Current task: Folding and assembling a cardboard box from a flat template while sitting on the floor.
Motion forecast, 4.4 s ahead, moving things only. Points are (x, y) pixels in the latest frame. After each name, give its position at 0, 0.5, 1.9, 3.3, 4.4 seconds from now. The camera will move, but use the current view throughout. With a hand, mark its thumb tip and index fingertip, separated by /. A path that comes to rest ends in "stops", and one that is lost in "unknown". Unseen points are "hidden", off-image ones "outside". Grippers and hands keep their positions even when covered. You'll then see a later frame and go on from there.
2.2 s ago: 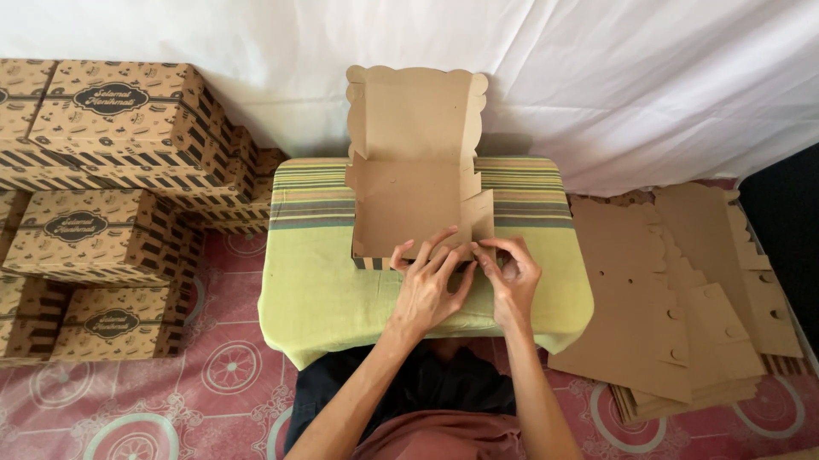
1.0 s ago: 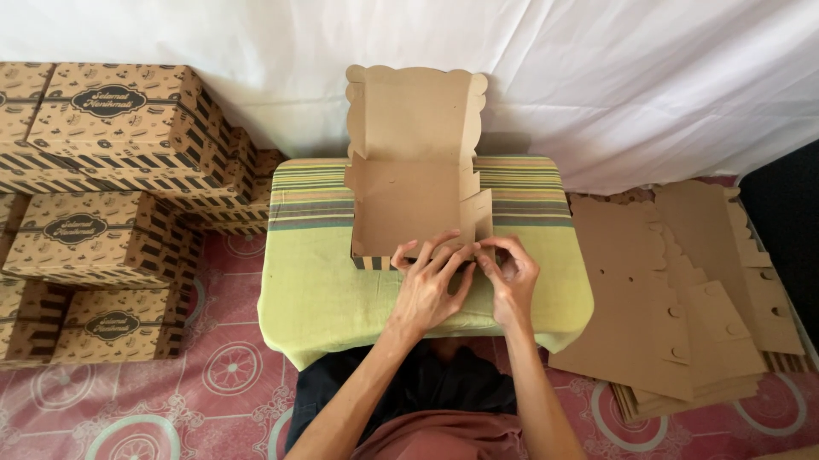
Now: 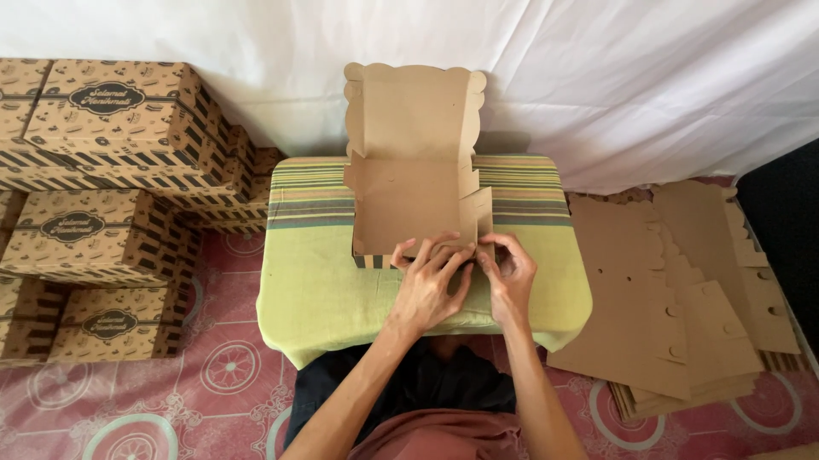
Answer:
brown cardboard box with scalloped lid: (413, 184) (411, 185) (412, 185) (417, 192) (416, 210)
left hand: (471, 264)/(479, 251) (468, 253)/(465, 252) (457, 251)/(459, 228) (373, 219)/(360, 171) (367, 199)/(347, 179)
right hand: (473, 253)/(477, 243) (470, 254)/(476, 245) (466, 255)/(464, 230) (471, 229)/(483, 176) (468, 218)/(465, 198)

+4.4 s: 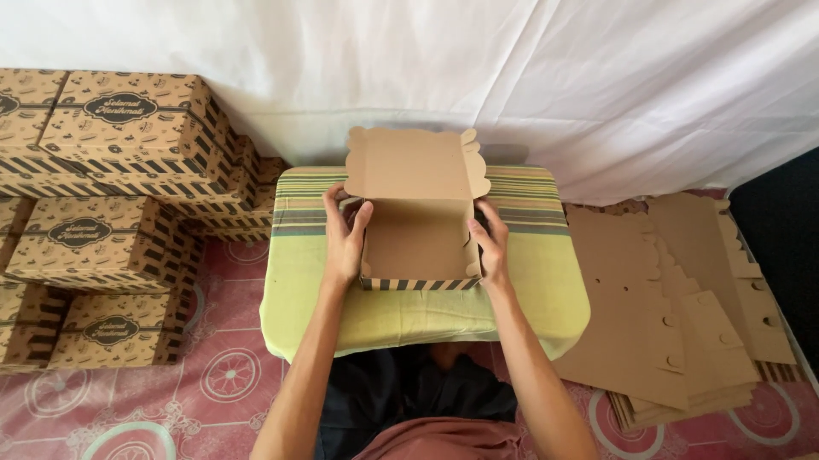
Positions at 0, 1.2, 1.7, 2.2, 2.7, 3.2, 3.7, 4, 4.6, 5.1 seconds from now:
left hand: (369, 203)/(349, 183) (372, 206)/(391, 197) (372, 201)/(376, 189) (459, 232)/(468, 194) (457, 228)/(463, 209) (458, 233)/(462, 211) (467, 209)/(459, 211) (465, 208)/(460, 213) (466, 210)/(459, 213) (472, 211)/(462, 213)
right hand: (467, 222)/(464, 203) (469, 222)/(472, 197) (471, 219)/(470, 200) (476, 217)/(473, 201) (482, 223)/(486, 198) (472, 221)/(476, 207) stops

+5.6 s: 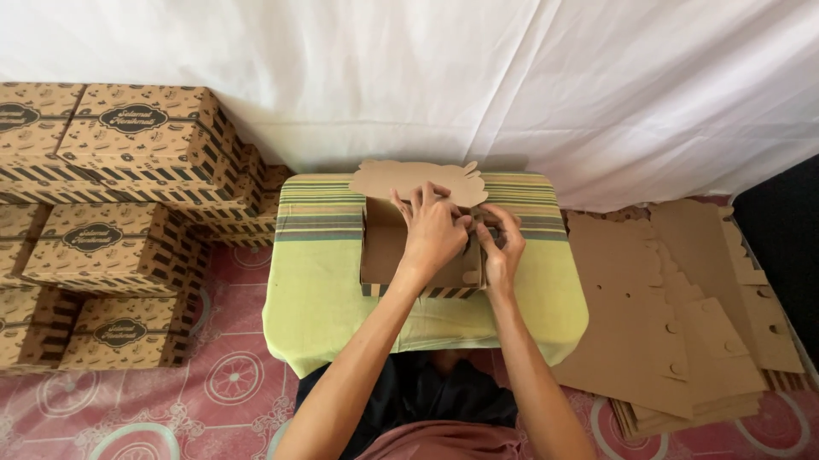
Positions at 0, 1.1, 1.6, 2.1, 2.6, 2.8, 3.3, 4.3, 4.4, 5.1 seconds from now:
left hand: (468, 222)/(460, 221) (466, 233)/(454, 228) (372, 212)/(363, 196) (369, 227)/(348, 193) (368, 228)/(356, 196) (359, 230)/(348, 199) (354, 234)/(342, 203) (369, 230)/(342, 193) (372, 233)/(342, 191) (368, 239)/(350, 193)
right hand: (479, 221)/(482, 206) (466, 227)/(470, 223) (467, 222)/(462, 214) (469, 225)/(467, 209) (394, 253)/(367, 215) (390, 256)/(367, 215) (390, 257)/(365, 219) (386, 255)/(362, 216) (386, 256)/(362, 216) (371, 225)/(372, 229)

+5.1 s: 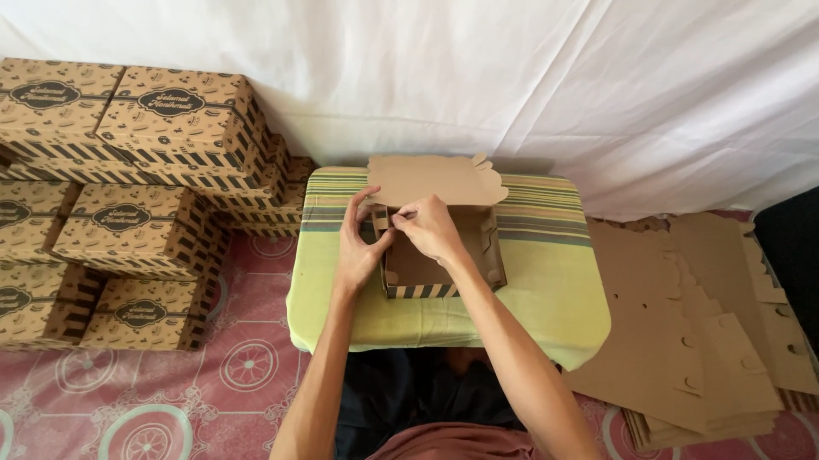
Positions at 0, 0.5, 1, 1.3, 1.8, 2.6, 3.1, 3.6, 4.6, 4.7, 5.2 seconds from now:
brown cardboard box with scalloped lid: (439, 226) (438, 227) (428, 214) (423, 233) (449, 202) (439, 215) stops
left hand: (392, 233)/(378, 187) (372, 220)/(359, 188) (355, 228)/(371, 221) (359, 226)/(367, 204) (370, 208)/(371, 197) (382, 234)/(388, 209) (381, 232)/(387, 207) (397, 224)/(403, 211) (469, 275)/(466, 248) (467, 277)/(465, 246) (459, 284)/(454, 244)
right hand: (395, 220)/(395, 225) (403, 220)/(407, 228) (414, 279)/(398, 248) (482, 302)/(451, 280) (503, 202)/(498, 201) (488, 254)/(489, 228) (479, 256)/(472, 218) (439, 259)/(443, 224) (486, 250)/(485, 220) (484, 258)/(480, 225) (459, 221)/(440, 199)

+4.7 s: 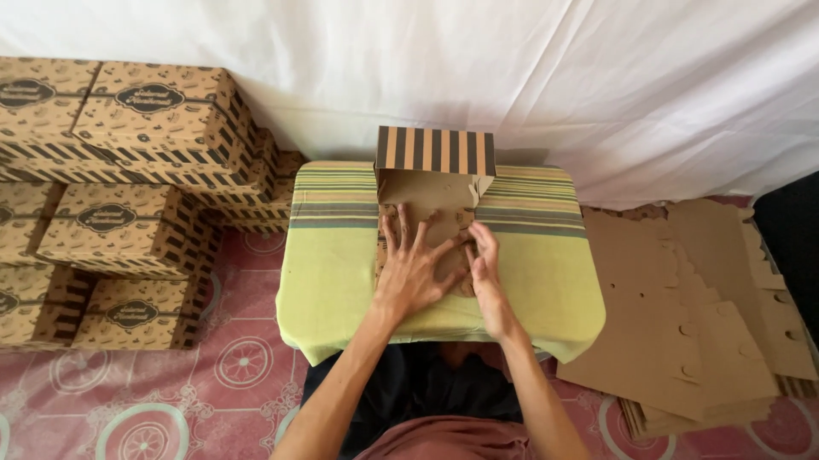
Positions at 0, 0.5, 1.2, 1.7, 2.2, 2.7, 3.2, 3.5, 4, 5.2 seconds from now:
left hand: (463, 275)/(461, 243) (456, 282)/(449, 240) (465, 282)/(458, 244) (463, 281)/(458, 245) (466, 281)/(457, 247) (464, 281)/(455, 249) (461, 283)/(454, 249) (442, 263)/(446, 245) (383, 221)/(382, 208) (388, 228)/(392, 201)
right hand: (479, 256)/(475, 221) (453, 218)/(433, 196) (473, 292)/(464, 253) (474, 251)/(463, 216) (478, 271)/(465, 236) (477, 279)/(464, 243) (469, 251)/(457, 216) (456, 261)/(453, 228) (397, 277)/(400, 236) (394, 282)/(397, 228)

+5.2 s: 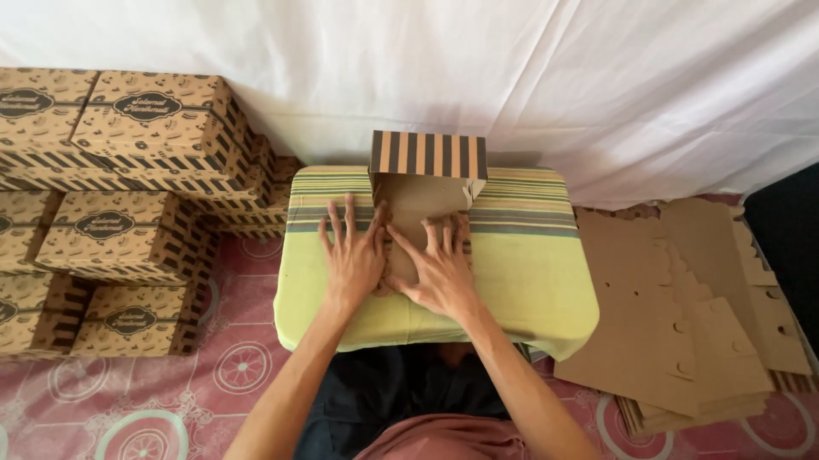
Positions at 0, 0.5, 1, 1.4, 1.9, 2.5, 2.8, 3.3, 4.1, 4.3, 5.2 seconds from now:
left hand: (384, 231)/(387, 205) (379, 285)/(388, 252) (390, 236)/(391, 212) (354, 270)/(370, 268) (374, 298)/(367, 284) (396, 282)/(406, 272) (424, 298)/(427, 270) (411, 296)/(390, 259) (389, 295)/(376, 256) (366, 291)/(357, 256) (359, 278)/(379, 266)
right hand: (390, 284)/(392, 231) (388, 284)/(392, 231) (420, 267)/(412, 244) (492, 275)/(479, 259) (485, 298)/(469, 280) (472, 269)/(470, 259) (428, 311)/(425, 272) (436, 304)/(446, 261) (463, 301)/(468, 256) (475, 297)/(492, 253) (494, 274)/(470, 265)

